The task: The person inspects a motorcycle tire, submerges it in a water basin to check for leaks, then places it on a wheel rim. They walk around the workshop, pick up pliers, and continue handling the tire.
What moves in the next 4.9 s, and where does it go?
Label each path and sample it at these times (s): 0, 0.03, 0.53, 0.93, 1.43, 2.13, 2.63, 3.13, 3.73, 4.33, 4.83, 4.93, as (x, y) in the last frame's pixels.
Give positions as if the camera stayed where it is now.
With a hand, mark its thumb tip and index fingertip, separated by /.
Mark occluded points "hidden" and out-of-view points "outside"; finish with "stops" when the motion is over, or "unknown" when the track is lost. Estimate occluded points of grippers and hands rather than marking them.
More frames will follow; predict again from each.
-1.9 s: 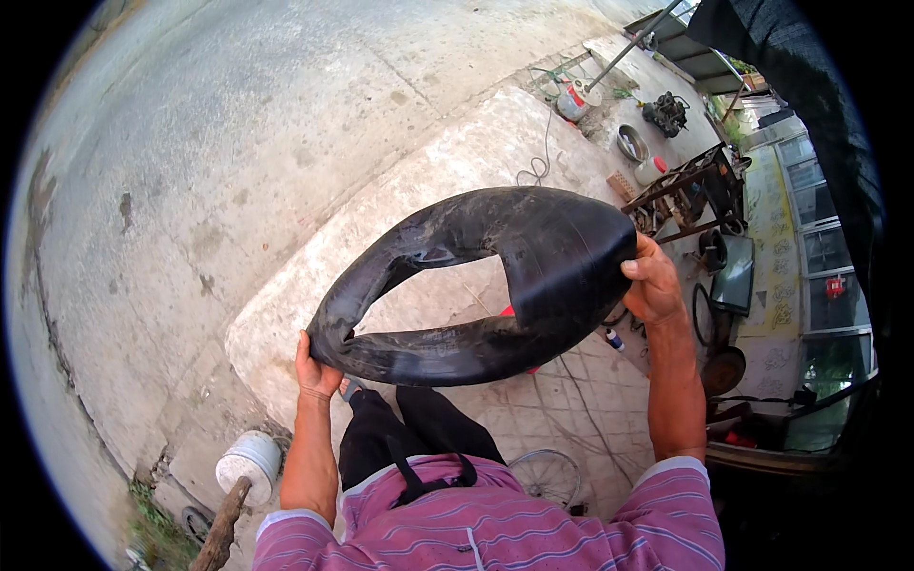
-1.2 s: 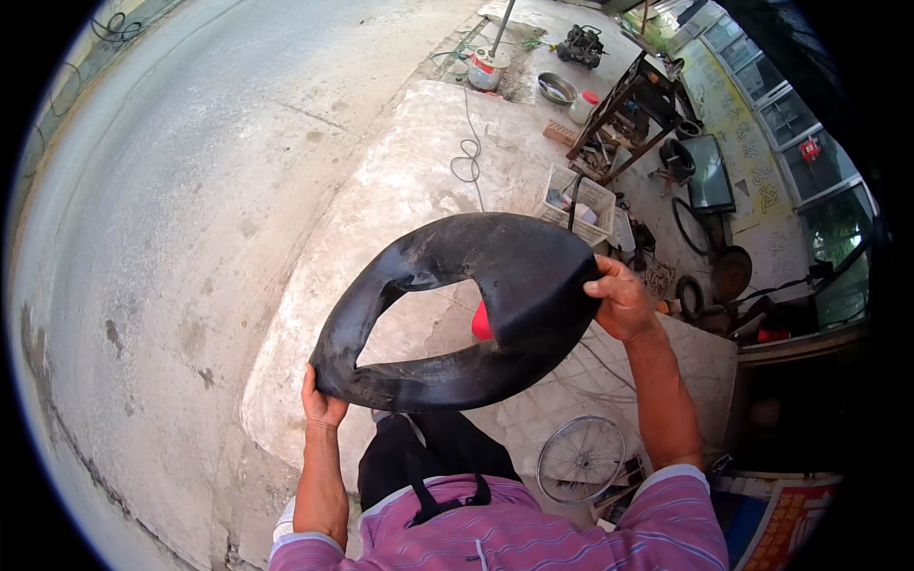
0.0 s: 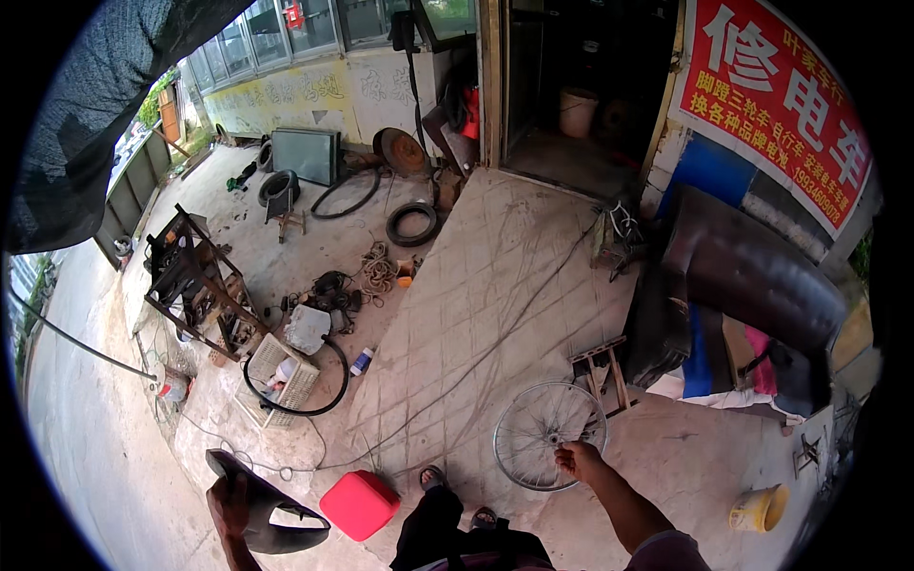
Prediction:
black rubber inner tube: (267, 511) (268, 501) (375, 274) (426, 198) (444, 160) (536, 109) (556, 70) (657, 38) (690, 30) (690, 30) hidden hidden
left hand: (240, 477)/(237, 489) (243, 466)/(240, 477) (349, 254)/(344, 263) (404, 180)/(395, 189) (450, 125)/(437, 131) (524, 89)/(518, 92) (566, 53)/(558, 55) (642, 11)/(639, 13) (726, 8)/(730, 13) unknown
right hand: (564, 445)/(560, 449) (565, 443)/(561, 448) (587, 412)/(583, 420) (589, 416)/(586, 419) (623, 258)/(620, 265) (638, 235)/(634, 238) (673, 142)/(670, 145) (681, 125)/(681, 133) (678, 99)/(679, 109) (681, 95)/(681, 102) (674, 93)/(670, 97) (674, 94)/(669, 97)

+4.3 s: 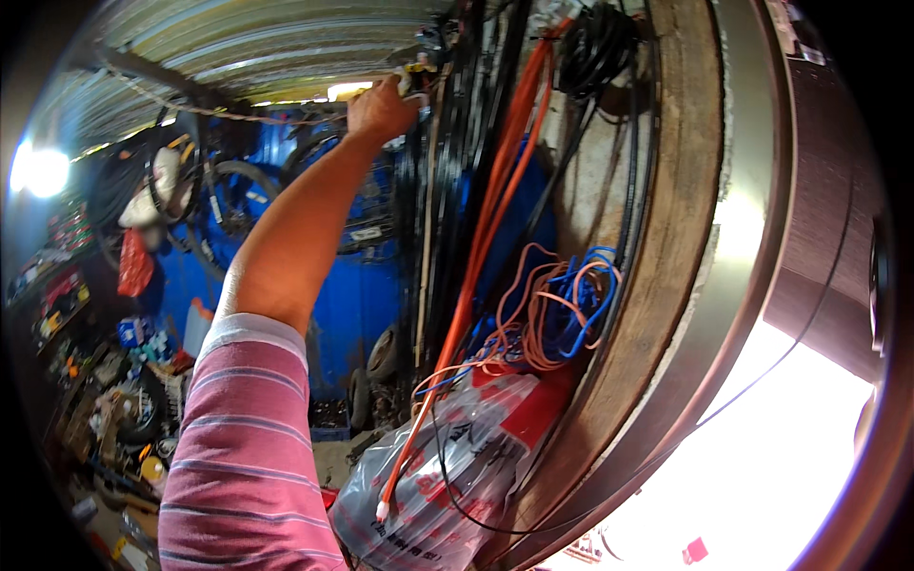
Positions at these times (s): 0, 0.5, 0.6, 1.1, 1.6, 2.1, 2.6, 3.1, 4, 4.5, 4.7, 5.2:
left hand: (417, 100)/(396, 82) (444, 107)/(433, 86) (440, 119)/(432, 97) (222, 373)/(220, 355) unknown
right hand: (522, 558)/(515, 557) (505, 570)/outside (503, 570)/outside (495, 566)/outside outside outside (555, 560)/(542, 563) (660, 561)/(636, 561) unknown

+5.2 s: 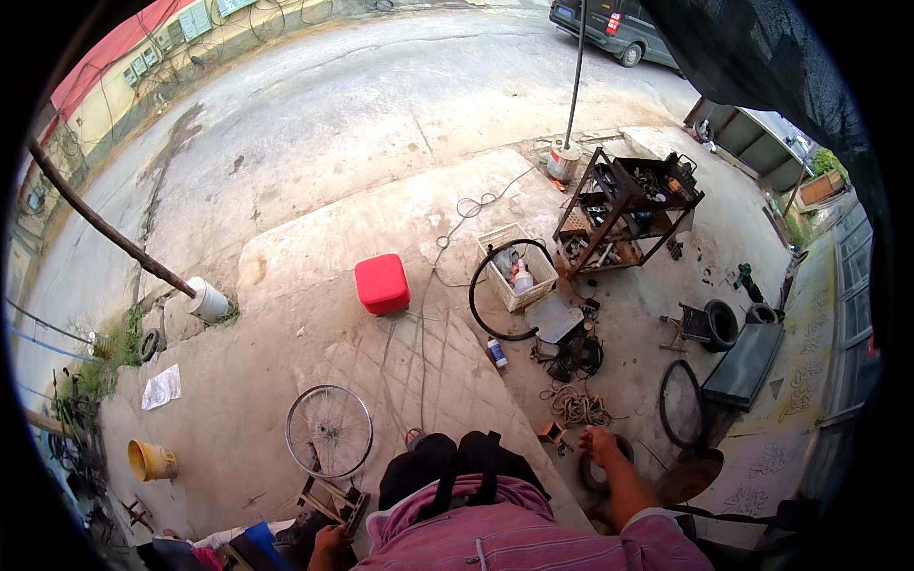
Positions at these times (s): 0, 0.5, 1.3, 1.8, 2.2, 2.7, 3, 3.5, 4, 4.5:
left hand: (337, 522)/(339, 524) (304, 394)/(306, 398) (346, 239)/(344, 245) (421, 154)/(418, 159) (451, 140)/(447, 143) (546, 127)/(543, 129) (593, 152)/(590, 157) (600, 192)/(597, 193) (625, 189)/(627, 192) (622, 184)/(620, 191)
right hand: (585, 431)/(581, 436) (546, 385)/(544, 390) (516, 271)/(514, 275) (531, 220)/(528, 224) (566, 167)/(560, 168) (613, 158)/(607, 154) (625, 168)/(619, 165) (621, 200)/(614, 198) (626, 194)/(622, 189) (624, 183)/(617, 185)

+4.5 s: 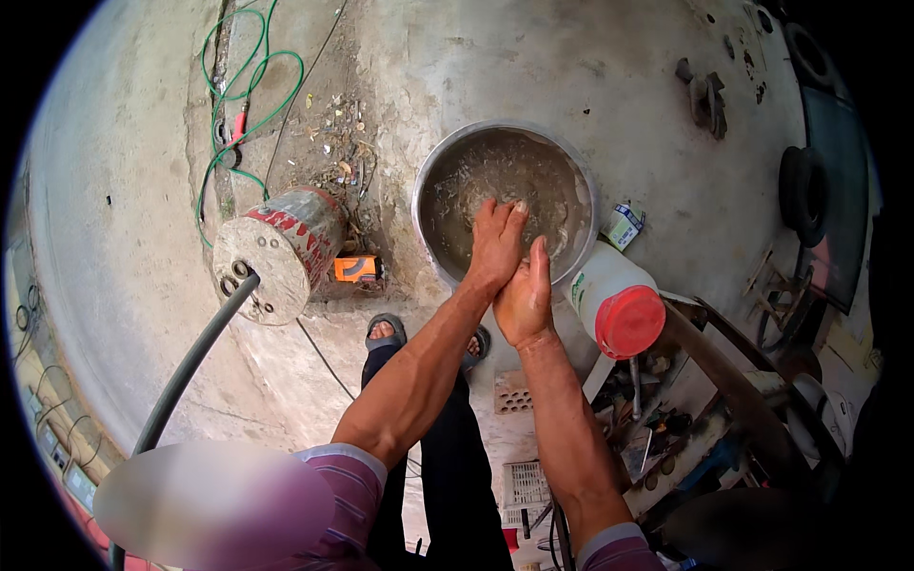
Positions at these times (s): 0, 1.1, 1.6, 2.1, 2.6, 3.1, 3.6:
left hand: (528, 220)/(527, 209) (536, 344)/(527, 328) (160, 409)/(178, 428) (121, 413)/(121, 370) unknown
right hand: (547, 241)/(503, 220) (537, 311)/(498, 309) (601, 516)/(591, 492) outside outside outside outside

